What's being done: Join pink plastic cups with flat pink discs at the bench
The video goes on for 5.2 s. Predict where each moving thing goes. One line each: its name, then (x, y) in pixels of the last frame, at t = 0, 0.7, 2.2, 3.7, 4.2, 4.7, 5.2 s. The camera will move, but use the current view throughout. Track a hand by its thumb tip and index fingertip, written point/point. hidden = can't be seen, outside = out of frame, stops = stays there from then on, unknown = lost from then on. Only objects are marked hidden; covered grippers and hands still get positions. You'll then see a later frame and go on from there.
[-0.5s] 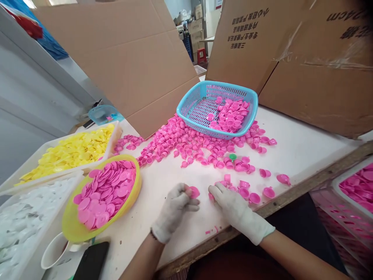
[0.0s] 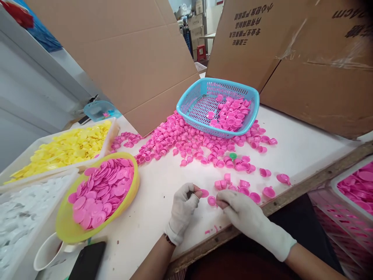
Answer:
flat pink disc: (202, 194) (212, 204) (211, 203) (234, 77) hidden hidden hidden
small pink cup: (212, 201) (210, 196) (211, 196) (229, 80) hidden hidden hidden
flat pink disc: hidden hidden hidden hidden hidden (155, 171) (203, 182)
left hand: (203, 192)/(202, 195) (213, 199)/(211, 201) (210, 202)/(212, 198) (154, 171)/(154, 163) (121, 174)/(123, 173) (151, 175)/(151, 171) (198, 186)/(204, 182)
right hand: (221, 202)/(219, 207) (212, 197)/(213, 201) (218, 201)/(214, 202) (234, 128)/(230, 117) (219, 187)/(216, 192) (221, 188)/(220, 192) (216, 181)/(211, 182)

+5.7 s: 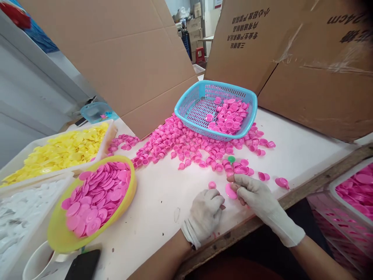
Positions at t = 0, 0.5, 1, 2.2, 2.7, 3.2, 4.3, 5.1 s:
flat pink disc: (231, 191) (217, 202) (221, 224) (223, 227) (218, 216) (224, 94) hidden hidden
small pink cup: (216, 197) (214, 196) (219, 217) (223, 220) (218, 209) hidden hidden hidden
left hand: (221, 205)/(226, 204) (215, 196)/(218, 195) (221, 225)/(223, 214) (222, 232)/(223, 209) (219, 220)/(219, 210) (116, 176)/(122, 175) (117, 175)/(116, 180) (118, 174)/(118, 180)
right hand: (231, 187)/(229, 183) (223, 200)/(223, 204) (232, 219)/(223, 204) (231, 233)/(225, 210) unknown

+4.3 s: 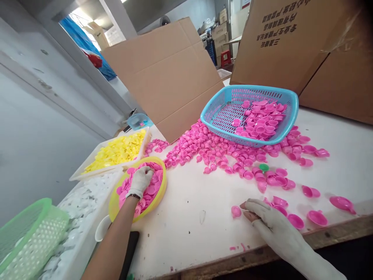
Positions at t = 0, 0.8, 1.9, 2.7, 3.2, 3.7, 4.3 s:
small pink cup: (236, 212) (236, 212) (234, 205) (235, 211) (233, 210) (288, 84) hidden
flat pink disc: hidden (163, 168) (237, 213) (236, 217) (236, 216) (295, 80) hidden
left hand: (154, 171)/(153, 175) (156, 169)/(156, 174) (232, 205)/(233, 208) (237, 218)/(239, 208) (235, 218)/(234, 211) unknown
right hand: (250, 213)/(242, 212) (247, 215)/(242, 217) (240, 209)/(238, 211) (246, 215)/(237, 214) (240, 215)/(235, 214) (248, 152)/(240, 144) (237, 189)/(230, 190)

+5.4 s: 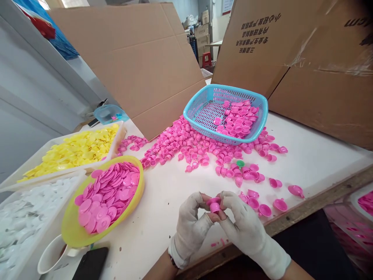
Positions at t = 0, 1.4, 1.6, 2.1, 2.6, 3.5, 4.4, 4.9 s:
flat pink disc: (214, 201) (220, 224) (221, 230) (218, 216) hidden hidden hidden hidden
small pink cup: (214, 208) (219, 216) (221, 223) (215, 209) hidden hidden hidden hidden
small pink cup: hidden hidden hidden hidden hidden hidden (216, 190) (203, 204)
left hand: (218, 214)/(212, 205) (217, 225)/(218, 211) (214, 228)/(219, 214) (216, 216)/(216, 211) (133, 174)/(136, 175) (129, 185)/(130, 184) (205, 183)/(206, 183) (202, 183)/(202, 184)
right hand: (221, 208)/(218, 210) (231, 216)/(216, 205) (234, 223)/(219, 209) (223, 215)/(218, 214) unknown

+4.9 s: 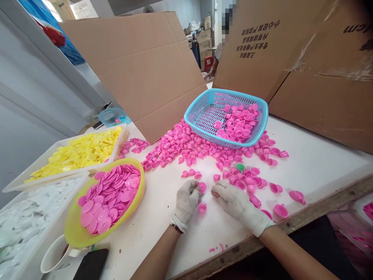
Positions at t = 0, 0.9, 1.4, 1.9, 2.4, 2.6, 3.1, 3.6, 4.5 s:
flat pink disc: (202, 187) (211, 190) (209, 191) (213, 195) (209, 197) (210, 199) (208, 197) (240, 100) hidden
small pink cup: (202, 208) (209, 194) (211, 195) (213, 199) (209, 192) (209, 194) (207, 193) (236, 103) hidden
left hand: (202, 187)/(202, 187) (213, 200)/(212, 193) (212, 199)/(210, 193) (209, 201)/(213, 196) (203, 190)/(206, 188) (210, 200)/(210, 195) (209, 199)/(207, 199) (136, 173)/(138, 175) (200, 189)/(202, 195)
right hand: (218, 194)/(214, 198) (216, 194)/(216, 199) (217, 196)/(216, 200) (214, 196)/(214, 201) (214, 199)/(206, 191) (214, 200)/(208, 196) (210, 200)/(209, 206) (219, 144)/(214, 135) (207, 191)/(210, 196)

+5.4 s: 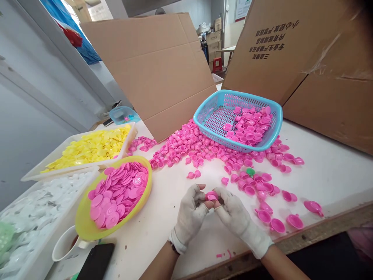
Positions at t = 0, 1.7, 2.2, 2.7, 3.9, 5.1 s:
flat pink disc: (212, 194) (284, 127) stops
small pink cup: (212, 198) (282, 128) stops
flat pink disc: hidden hidden (209, 195) (213, 200) (218, 215) (210, 215)
small pink cup: hidden hidden (214, 192) (211, 196) (216, 209) (211, 210)
left hand: (211, 201)/(206, 190) (137, 176)/(137, 176) (208, 194)/(209, 192) (211, 201)/(209, 193) (217, 219)/(217, 204) (207, 206)/(214, 206)

